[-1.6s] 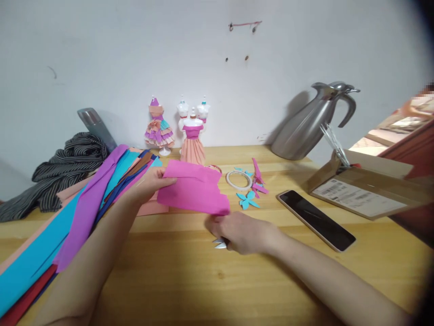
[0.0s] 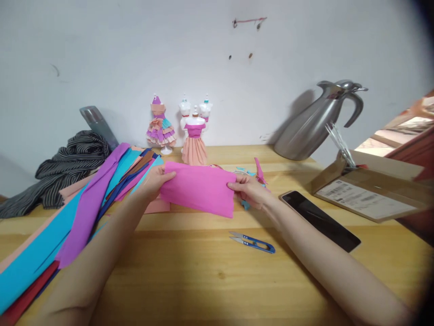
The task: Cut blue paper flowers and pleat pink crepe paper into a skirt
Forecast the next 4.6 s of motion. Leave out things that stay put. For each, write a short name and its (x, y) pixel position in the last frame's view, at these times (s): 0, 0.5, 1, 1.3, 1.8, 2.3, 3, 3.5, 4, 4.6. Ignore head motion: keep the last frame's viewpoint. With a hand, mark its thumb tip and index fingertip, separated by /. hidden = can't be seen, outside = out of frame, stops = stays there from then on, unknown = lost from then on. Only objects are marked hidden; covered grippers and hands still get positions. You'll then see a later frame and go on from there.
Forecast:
left hand: (180, 174)/(181, 173) (178, 174)/(180, 169) (173, 180)/(172, 179) (172, 173)/(174, 171) (174, 174)/(173, 171) (173, 170)/(170, 171) (173, 169)/(168, 173) (174, 171)/(168, 175) (175, 168)/(167, 173) (175, 165)/(171, 170)
right hand: (226, 184)/(226, 183) (232, 176)/(230, 173) (238, 181)/(236, 181) (241, 182)/(233, 184) (229, 183)/(228, 181) (229, 183)/(224, 169) (225, 179)/(225, 183) (222, 180)/(227, 183) (226, 177)/(232, 181) (231, 173)/(238, 179)

